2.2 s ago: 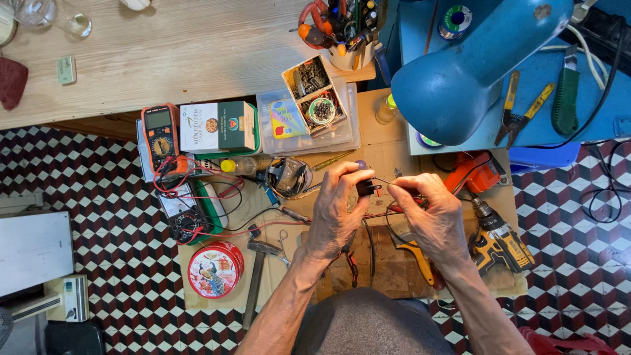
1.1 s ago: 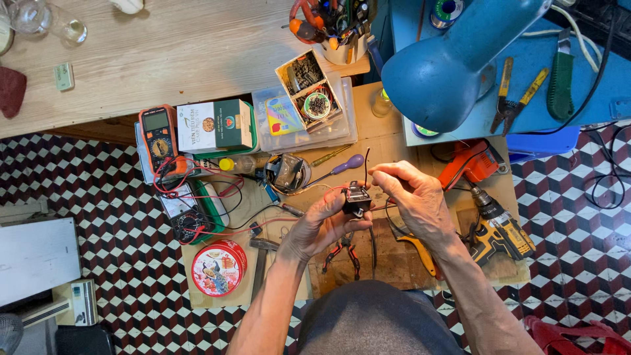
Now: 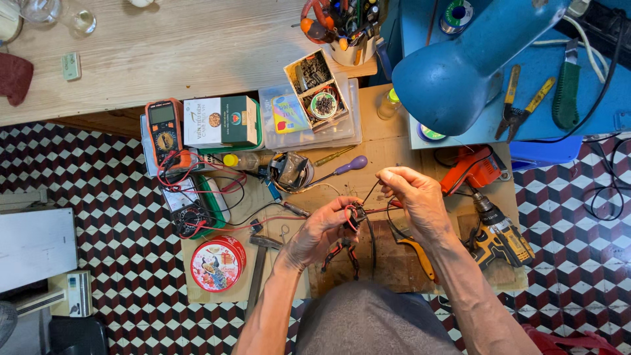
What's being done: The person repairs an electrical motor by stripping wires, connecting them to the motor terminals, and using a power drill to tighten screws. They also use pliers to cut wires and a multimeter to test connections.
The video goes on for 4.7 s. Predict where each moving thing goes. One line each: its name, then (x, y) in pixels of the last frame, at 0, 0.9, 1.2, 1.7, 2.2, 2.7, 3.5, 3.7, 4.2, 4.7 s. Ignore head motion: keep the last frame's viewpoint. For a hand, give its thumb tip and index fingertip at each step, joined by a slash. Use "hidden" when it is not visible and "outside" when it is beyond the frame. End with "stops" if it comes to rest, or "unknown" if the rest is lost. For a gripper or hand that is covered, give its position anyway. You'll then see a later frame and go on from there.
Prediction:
small black capacitor with red and black wires: (355, 215) (297, 236) (241, 206) (254, 174) (263, 175) (263, 156) (263, 175) (275, 192) (242, 214) (271, 203)
metal electric motor with shaft: (291, 171) (291, 171) (291, 171) (301, 177) (304, 178) (300, 182) (343, 228) (330, 217) (269, 178) (262, 186)
left hand: (346, 211)/(361, 202) (284, 240)/(293, 219) (247, 214)/(243, 196) (256, 188)/(259, 165) (264, 187)/(265, 166) (259, 169)/(262, 156) (265, 181)/(263, 175) (264, 200)/(266, 184) (226, 200)/(240, 201) (262, 182)/(281, 181)
right hand: (387, 176)/(381, 177) (385, 168)/(376, 170) (323, 195)/(317, 197) (296, 178)/(318, 190) (303, 180)/(326, 185) (315, 185)/(329, 190) (387, 245)/(386, 240) (382, 240)/(378, 230) (331, 183)/(327, 180) (332, 190)/(328, 188)

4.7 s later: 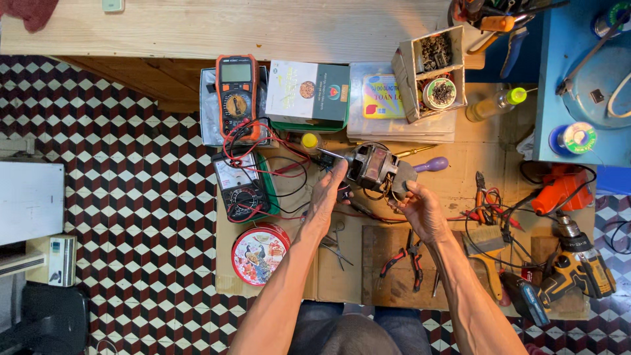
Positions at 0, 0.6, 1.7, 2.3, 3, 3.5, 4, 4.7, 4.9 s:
small black capacitor with red and black wires: (340, 190) (341, 188) hidden hidden hidden hidden (438, 247) (468, 227) (500, 241)
metal electric motor with shaft: (380, 171) (372, 172) (404, 263) (445, 250) (452, 208) stops
worn wooden board: (414, 267) (414, 267) (414, 267) (414, 267) (395, 247) (397, 217) (403, 221) stops
left hand: (341, 166)/(348, 167) (350, 166)/(352, 166) (391, 271)/(381, 265) (429, 265)/(415, 265) (357, 265)/(346, 262) (359, 242)/(339, 235) (451, 266)/(438, 228) (475, 247)/(472, 214) (494, 251)/(515, 229)
right hand: (412, 184)/(402, 181) (396, 174)/(386, 182) (428, 269)/(411, 271) (495, 269)/(468, 256) (433, 272)/(428, 274) (433, 253)/(428, 255) (530, 278)/(519, 262) (554, 252)/(550, 235) (560, 252)/(558, 235)

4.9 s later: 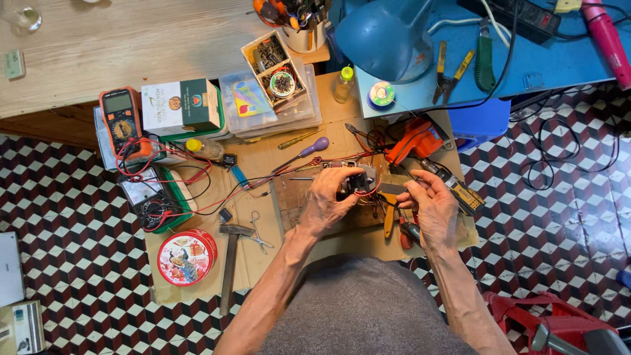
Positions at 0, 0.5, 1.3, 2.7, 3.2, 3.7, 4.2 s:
small black capacitor with red and black wires: (355, 183) (371, 182) stops
yellow and black cordless drill: (457, 187) (457, 187) (457, 187) (458, 199) (475, 196) (558, 229) (504, 249)
left hand: (357, 194)/(358, 170) (365, 194)/(372, 171) (364, 195)/(369, 169) (370, 191)/(366, 169) (370, 193)/(368, 171) (363, 196)/(370, 172) (365, 197)/(370, 172)
right hand: (411, 184)/(413, 172) (388, 203)/(388, 196) (382, 186)/(380, 182) (443, 211)/(448, 218) (445, 211)/(457, 210) (506, 240)/(512, 223) (463, 270)/(455, 251)

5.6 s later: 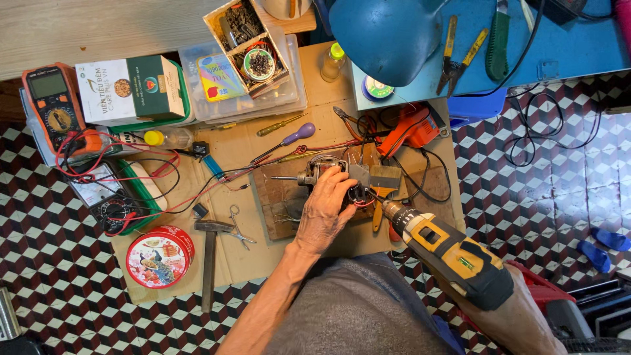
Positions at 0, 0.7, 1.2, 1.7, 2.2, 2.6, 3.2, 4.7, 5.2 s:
yellow and black cordless drill: (454, 254) (421, 210) (430, 208) (434, 212) (435, 213) (425, 215) (423, 206) (434, 216) (433, 212)
left hand: (352, 209)/(352, 182) (355, 209)/(347, 174) (360, 207)/(356, 186) (365, 211)/(361, 185) (360, 207)/(352, 172) (364, 205)/(350, 175) (358, 215)/(348, 166) (365, 210)/(361, 185) (360, 205)/(357, 182)
right hand: (452, 291)/(448, 266) (425, 246)/(428, 224) (430, 246)/(442, 230) (429, 252)/(444, 236) (425, 252)/(429, 222) (413, 254)/(427, 229) (412, 251)/(426, 226) (424, 256)/(422, 220) (424, 252)/(438, 230)

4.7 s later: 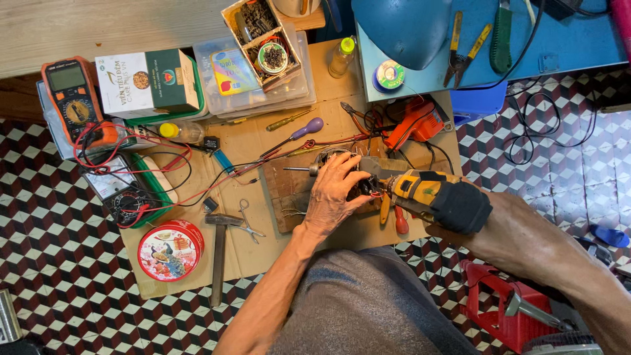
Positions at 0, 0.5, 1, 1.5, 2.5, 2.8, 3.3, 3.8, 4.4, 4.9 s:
yellow and black cordless drill: (439, 198) (438, 194) (434, 193) (437, 194) (426, 196) (424, 199) (431, 188) (425, 213) (421, 219) (422, 213)
right hand: (431, 236)/(427, 203) (432, 231)/(443, 212) (436, 225)/(440, 203) (433, 230)/(444, 213) (423, 220)/(418, 191) (419, 222)/(415, 186) (422, 219)/(424, 194) (436, 246)/(419, 183) (439, 233)/(409, 178) (454, 228)/(415, 176)

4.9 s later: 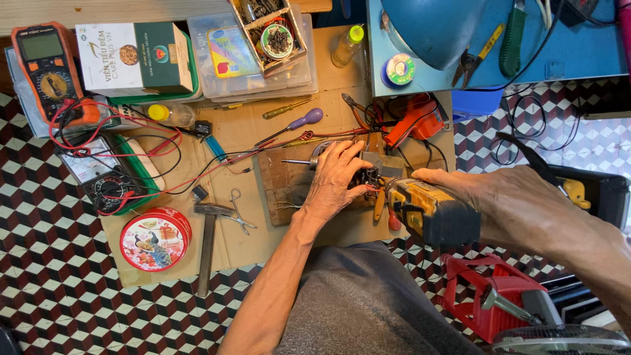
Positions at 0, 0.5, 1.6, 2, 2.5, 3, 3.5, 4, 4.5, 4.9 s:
small black capacitor with red and black wires: (366, 177) (364, 177) (359, 166) (358, 164) (370, 164) (365, 160) (362, 154) (359, 148) stops
metal electric motor with shaft: (348, 162) (348, 162) (348, 162) (348, 162) (348, 162) (348, 162) (346, 151) (338, 142) stops
yellow and black cordless drill: (431, 211) (429, 208) (533, 217) (510, 255) (456, 181) (444, 164) stops
left hand: (368, 190)/(368, 165) (369, 192)/(368, 166) (357, 186)/(362, 152) (353, 176)/(359, 153) (364, 176)/(365, 145) (349, 186)/(347, 182) (316, 182)/(305, 174) (288, 145)/(289, 141) stops
right hand: (463, 228)/(426, 172) (472, 216)/(417, 168) (496, 245)/(505, 221) (486, 250)/(489, 243) (444, 183)/(440, 176) (435, 184)/(427, 182) (368, 178)/(377, 133) (366, 174)/(370, 133) (363, 171)/(365, 131) (362, 172)/(366, 129)

